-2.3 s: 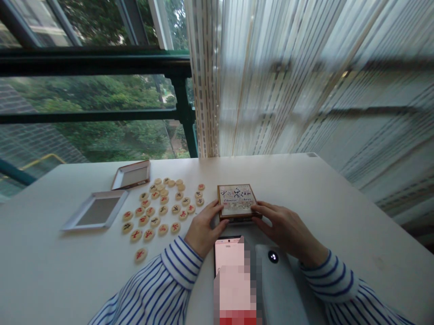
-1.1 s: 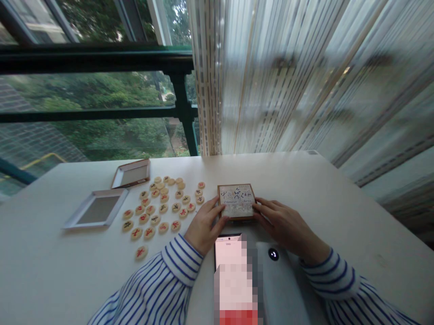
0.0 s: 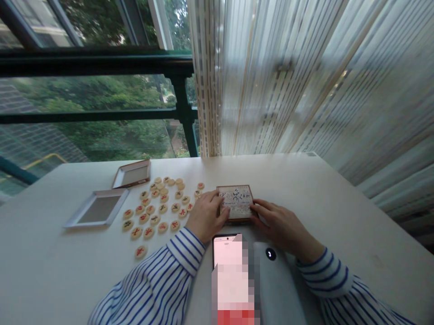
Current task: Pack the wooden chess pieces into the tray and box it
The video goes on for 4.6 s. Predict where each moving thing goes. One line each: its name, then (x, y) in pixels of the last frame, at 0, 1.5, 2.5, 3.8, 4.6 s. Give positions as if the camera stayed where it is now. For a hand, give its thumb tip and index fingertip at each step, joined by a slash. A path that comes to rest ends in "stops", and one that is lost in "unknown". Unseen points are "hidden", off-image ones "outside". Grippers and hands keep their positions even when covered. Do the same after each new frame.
left hand: (228, 208)/(227, 198) (219, 199)/(220, 194) (220, 200)/(221, 208) (223, 198)/(227, 196) (222, 194)/(222, 192)
right hand: (253, 216)/(250, 208) (245, 199)/(242, 187) (251, 200)/(246, 199) (253, 201)/(247, 194) (254, 194)/(251, 190)

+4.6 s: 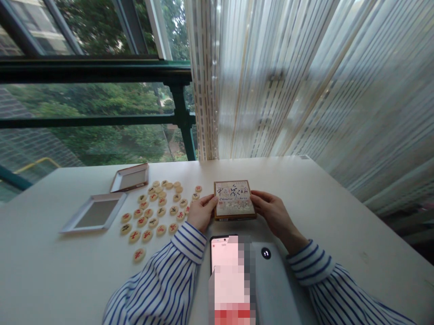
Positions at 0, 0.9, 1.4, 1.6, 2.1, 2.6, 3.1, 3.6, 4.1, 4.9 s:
closed Chinese chess box with printed lid: (235, 200) (248, 193) (266, 188) (270, 186) (272, 182) (271, 179) stops
left hand: (219, 197)/(220, 195) (231, 190)/(227, 185) (250, 185)/(247, 181) (255, 183)/(252, 180) (260, 178)/(257, 176) (259, 178)/(259, 177) (261, 179)/(260, 179) (270, 188)/(260, 169) (268, 194)/(260, 174) (268, 194)/(260, 174)
right hand: (250, 196)/(248, 192) (266, 190)/(261, 186) (281, 185)/(276, 182) (285, 183)/(280, 181) (285, 180)/(281, 177) (284, 177)/(280, 174) (284, 177)/(281, 175) (281, 184)/(279, 173) (281, 191)/(278, 176) (281, 191)/(278, 176)

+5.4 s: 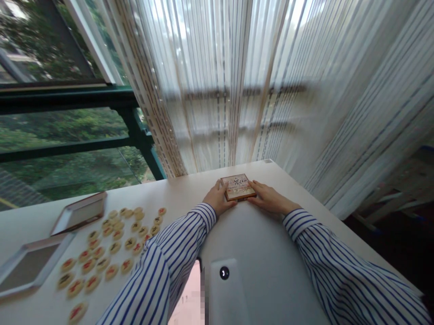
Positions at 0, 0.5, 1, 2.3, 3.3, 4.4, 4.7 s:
left hand: (236, 204)/(227, 182) (227, 205)/(220, 188) (212, 208)/(210, 195) (132, 245)/(135, 227) (67, 268)/(75, 249) outside outside
right hand: (249, 199)/(248, 181) (251, 197)/(249, 183) (237, 200)/(232, 186) (172, 225)/(170, 212) (127, 235)/(133, 232) (84, 247)/(96, 247) (74, 247)/(89, 247)

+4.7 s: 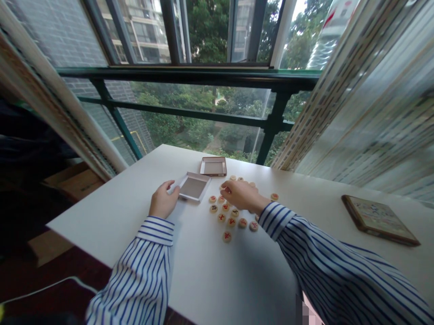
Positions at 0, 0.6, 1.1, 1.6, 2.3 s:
right hand: (224, 191)/(226, 195) (212, 187)/(217, 193) (204, 187)/(212, 192) stops

